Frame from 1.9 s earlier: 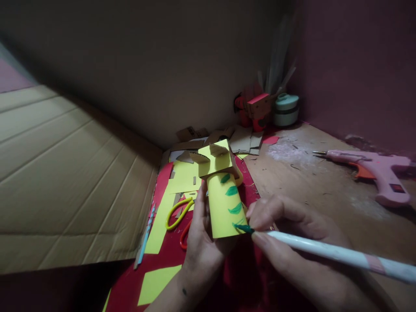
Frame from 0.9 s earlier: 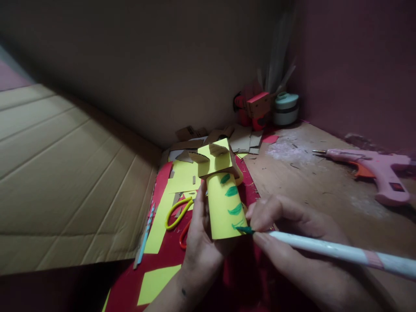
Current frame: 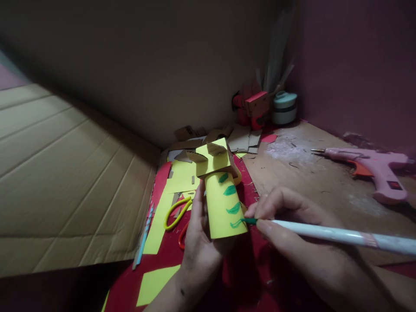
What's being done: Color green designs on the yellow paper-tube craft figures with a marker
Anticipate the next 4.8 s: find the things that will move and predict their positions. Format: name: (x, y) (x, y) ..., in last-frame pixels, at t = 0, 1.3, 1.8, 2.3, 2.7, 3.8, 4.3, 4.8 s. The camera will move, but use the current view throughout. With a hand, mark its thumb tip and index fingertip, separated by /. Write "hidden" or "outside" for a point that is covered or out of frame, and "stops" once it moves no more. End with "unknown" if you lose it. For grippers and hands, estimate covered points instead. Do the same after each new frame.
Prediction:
white marker with green tip: (328, 234) (329, 236) (330, 230) (331, 229) (329, 237) (332, 230) (333, 226) (334, 226)

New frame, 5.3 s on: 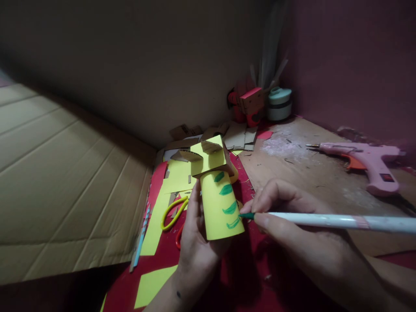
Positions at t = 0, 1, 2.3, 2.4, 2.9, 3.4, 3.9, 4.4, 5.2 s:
yellow paper-tube craft figure: (216, 185) (216, 185) (216, 186) (216, 186) (216, 186) (216, 185) (216, 185) (216, 180) (204, 180)
white marker with green tip: (328, 220) (329, 220) (330, 220) (330, 220) (330, 220) (331, 221) (332, 219) (332, 226) (280, 265)
left hand: (242, 222)/(204, 180) (240, 222)/(202, 178) (241, 220)/(205, 179) (241, 219)/(205, 179) (242, 219)/(207, 179) (242, 219)/(207, 178) (242, 220)/(208, 177) (237, 214)/(214, 192) (223, 223)/(218, 198)
right hand: (244, 217)/(258, 223) (247, 216)/(258, 222) (247, 219)/(258, 222) (247, 218)/(259, 223) (247, 216)/(262, 226) (247, 216)/(256, 223) (248, 217)/(258, 222) (249, 214)/(253, 219) (229, 240)/(224, 252)

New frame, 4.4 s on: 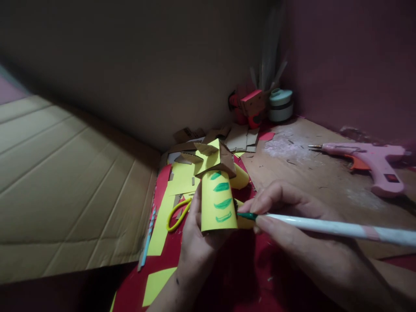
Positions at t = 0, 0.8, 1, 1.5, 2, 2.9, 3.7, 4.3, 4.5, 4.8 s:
yellow paper-tube craft figure: (218, 183) (206, 183) (200, 179) (205, 184) (206, 185) stops
white marker with green tip: (328, 227) (276, 264) (255, 248) (272, 236) (279, 238) (277, 234) (278, 232) (276, 231) (278, 232) (280, 234)
left hand: (238, 215)/(216, 194) (225, 224)/(220, 200) (218, 215)/(212, 185) (224, 215)/(214, 187) (226, 216)/(215, 192) (228, 218)/(219, 193) (228, 217)/(217, 190) (229, 217)/(220, 195) stops
right hand: (249, 215)/(253, 221) (230, 240)/(224, 251) (215, 232)/(205, 243) (229, 217)/(230, 227) (230, 219)/(234, 230) (227, 216)/(233, 226) (229, 217)/(233, 225) (226, 215)/(231, 225) (229, 218)/(233, 226) (228, 219)/(232, 229)

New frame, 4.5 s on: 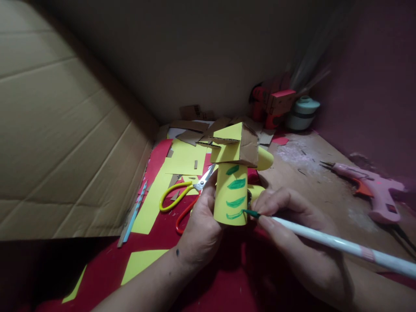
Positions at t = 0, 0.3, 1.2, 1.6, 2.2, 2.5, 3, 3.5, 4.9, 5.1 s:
white marker with green tip: (332, 242) (332, 244) (331, 241) (330, 242) (328, 243) (328, 246) (326, 246) (325, 257) (320, 268) (319, 269)
left hand: (256, 213)/(239, 186) (256, 214)/(237, 188) (257, 213)/(238, 186) (257, 214)/(238, 183) (258, 213)/(238, 182) (257, 215)/(237, 181) (257, 216)/(237, 182) (258, 226)/(235, 180) (265, 232)/(230, 171) (266, 232)/(229, 171)
right hand: (257, 214)/(266, 224) (255, 215)/(265, 227) (257, 213)/(263, 223) (257, 212)/(261, 222) (258, 213)/(262, 224) (256, 214)/(263, 226) (255, 216)/(265, 227) (252, 223)/(260, 235) (251, 235)/(256, 243) (252, 233)/(257, 242)

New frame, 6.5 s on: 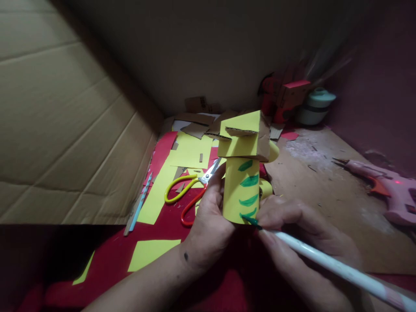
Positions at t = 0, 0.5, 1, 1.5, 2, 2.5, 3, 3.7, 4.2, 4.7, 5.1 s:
white marker with green tip: (332, 264) (332, 263) (332, 261) (332, 265) (337, 259) (339, 264) (333, 270) (332, 268) (331, 266) (335, 264) (341, 262)
left hand: (277, 222)/(244, 185) (276, 219)/(243, 180) (275, 219)/(241, 180) (277, 222)/(242, 182) (280, 221)/(241, 166) (280, 219)/(236, 166) (282, 226)/(239, 172) (279, 225)/(242, 174) (278, 227)/(240, 176) (281, 224)/(245, 183) (279, 228)/(237, 166)
right hand: (261, 228)/(262, 237) (262, 227)/(267, 238) (264, 230)/(270, 240) (260, 233)/(265, 242) (266, 229)/(274, 239) (264, 228)/(272, 238) (260, 233)/(266, 241) (260, 232)/(264, 243) (263, 235)/(270, 250) (266, 235)/(275, 247) (274, 233)/(285, 246)

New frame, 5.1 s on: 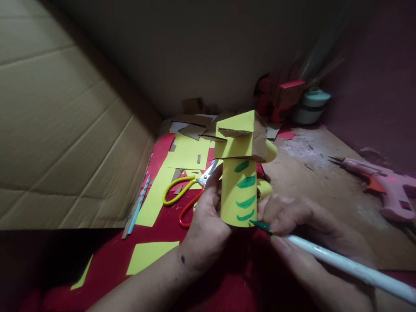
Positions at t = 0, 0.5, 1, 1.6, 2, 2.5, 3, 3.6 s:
white marker with green tip: (334, 259) (334, 268) (338, 258) (340, 262) (342, 258) (343, 255) (345, 250) (347, 244)
left hand: (274, 227)/(233, 167) (272, 223)/(232, 166) (272, 230)/(237, 170) (273, 231)/(247, 194) (275, 230)/(248, 194) (272, 229)/(249, 193) (270, 222)/(246, 177) (270, 225)/(247, 187)
right hand: (270, 233)/(279, 245) (263, 234)/(273, 249) (270, 227)/(280, 240) (267, 230)/(276, 241) (271, 226)/(280, 239) (272, 222)/(282, 234) (269, 220)/(278, 233) (269, 214)/(279, 222)

